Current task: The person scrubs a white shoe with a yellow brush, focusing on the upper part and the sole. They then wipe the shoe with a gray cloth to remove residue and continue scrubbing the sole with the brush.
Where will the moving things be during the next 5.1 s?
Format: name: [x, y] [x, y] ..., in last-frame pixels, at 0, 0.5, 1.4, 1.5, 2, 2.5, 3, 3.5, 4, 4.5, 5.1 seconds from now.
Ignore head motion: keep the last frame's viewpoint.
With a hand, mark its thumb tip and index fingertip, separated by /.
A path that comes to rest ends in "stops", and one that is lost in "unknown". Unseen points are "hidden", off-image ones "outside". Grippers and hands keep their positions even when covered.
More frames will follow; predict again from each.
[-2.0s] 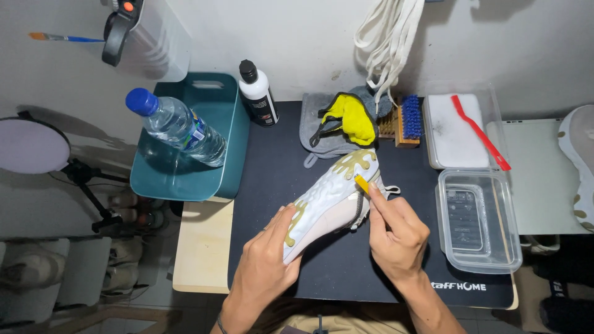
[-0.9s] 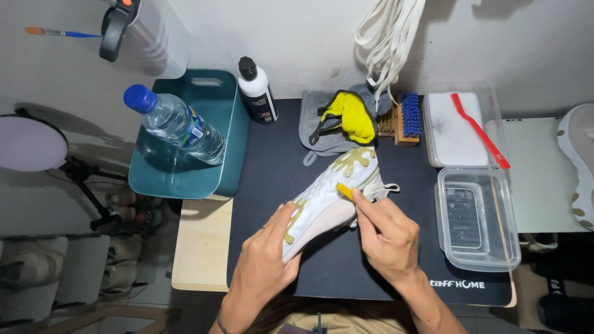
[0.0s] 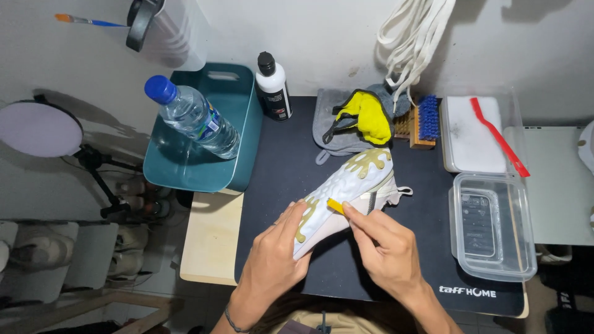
yellow brush: [368, 225] [354, 235] [352, 238] [353, 237] [357, 234] [366, 220] [366, 218] [365, 219] [373, 216] [372, 220] [353, 243]
right hand: [355, 225]/[346, 206] [338, 233]/[332, 216] [337, 237]/[329, 218] [338, 235]/[331, 217] [341, 231]/[333, 214] [356, 218]/[342, 201] [354, 215]/[340, 197] [353, 218]/[341, 199] [364, 215]/[354, 197] [362, 218]/[352, 200] [340, 241]/[329, 227]

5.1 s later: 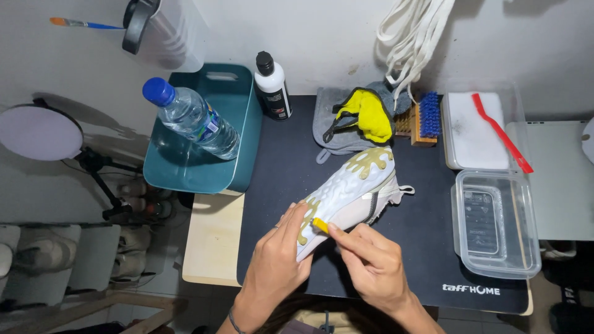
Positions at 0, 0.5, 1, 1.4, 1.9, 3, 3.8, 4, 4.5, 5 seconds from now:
yellow brush: [355, 243] [356, 241] [357, 239] [357, 238] [362, 234] [386, 212] [390, 207] [392, 210] [399, 206] [395, 209]
right hand: [342, 241]/[331, 227] [342, 240]/[332, 224] [342, 237]/[332, 222] [342, 238]/[331, 222] [347, 233]/[337, 216] [379, 213]/[366, 192] [386, 205]/[375, 184] [388, 206]/[378, 187] [395, 201]/[387, 183] [392, 203]/[383, 187]

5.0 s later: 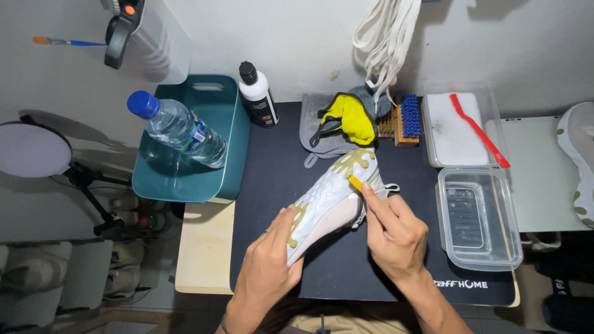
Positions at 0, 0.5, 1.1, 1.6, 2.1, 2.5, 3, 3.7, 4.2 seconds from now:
yellow brush: [379, 208] [376, 211] [372, 214] [374, 211] [375, 204] [370, 211] [371, 217] [374, 214] [375, 214]
right hand: [376, 203]/[366, 188] [368, 208]/[362, 191] [363, 210]/[354, 195] [368, 208]/[358, 192] [371, 200]/[357, 181] [356, 213]/[345, 189] [364, 214]/[349, 197] [365, 209]/[355, 194] [364, 207]/[358, 192]

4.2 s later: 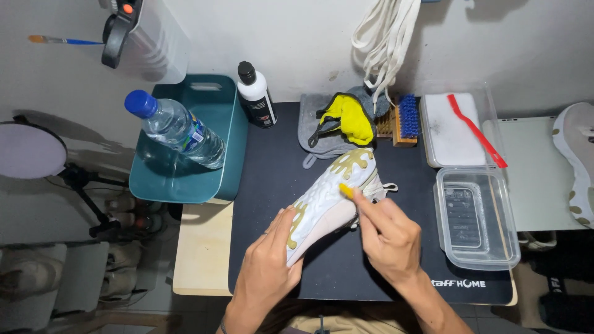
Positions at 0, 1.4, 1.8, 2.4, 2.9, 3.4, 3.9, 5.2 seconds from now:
yellow brush: [374, 213] [349, 230] [343, 241] [350, 229] [351, 230] [360, 218] [362, 220] [365, 213]
right hand: [364, 207]/[357, 192] [335, 227]/[327, 210] [329, 241]/[317, 225] [336, 227]/[326, 212] [338, 227]/[326, 213] [350, 214]/[336, 200] [355, 219]/[338, 200] [354, 212]/[344, 190]

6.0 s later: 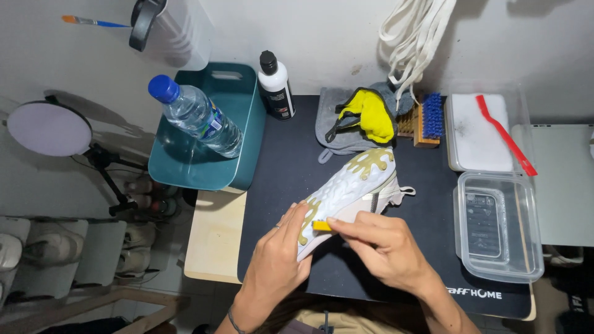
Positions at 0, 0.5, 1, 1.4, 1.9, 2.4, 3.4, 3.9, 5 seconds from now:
yellow brush: [366, 233] [367, 212] [365, 211] [370, 209] [361, 211] [366, 197] [345, 190] [373, 215] [398, 217]
left hand: [302, 245]/[308, 206] [328, 250]/[305, 207] [323, 242]/[309, 211] [322, 239]/[303, 213] [318, 239]/[295, 226] [321, 239]/[295, 228] stops
right hand: [345, 235]/[330, 221] [346, 222]/[334, 213] [354, 220]/[334, 217] [348, 217]/[340, 213] [343, 219]/[331, 215] [354, 210]/[336, 202] [348, 207]/[318, 201] [350, 214]/[341, 200] [379, 207]/[371, 195]

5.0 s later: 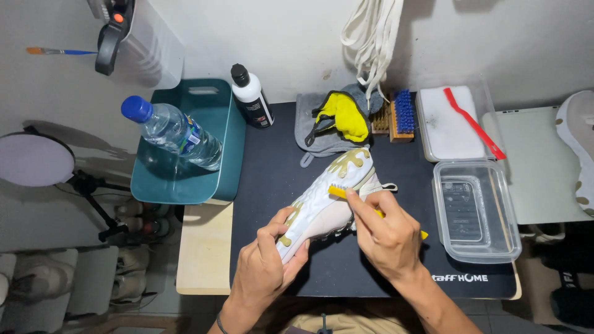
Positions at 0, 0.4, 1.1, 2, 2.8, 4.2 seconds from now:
yellow brush: [378, 212] [375, 216] [398, 195] [391, 173] [398, 176] [393, 178]
right hand: [360, 203]/[350, 192] [362, 203]/[353, 192] [382, 200]/[357, 186] [376, 185]/[355, 179] [385, 188]/[362, 178] [375, 188]/[355, 177]

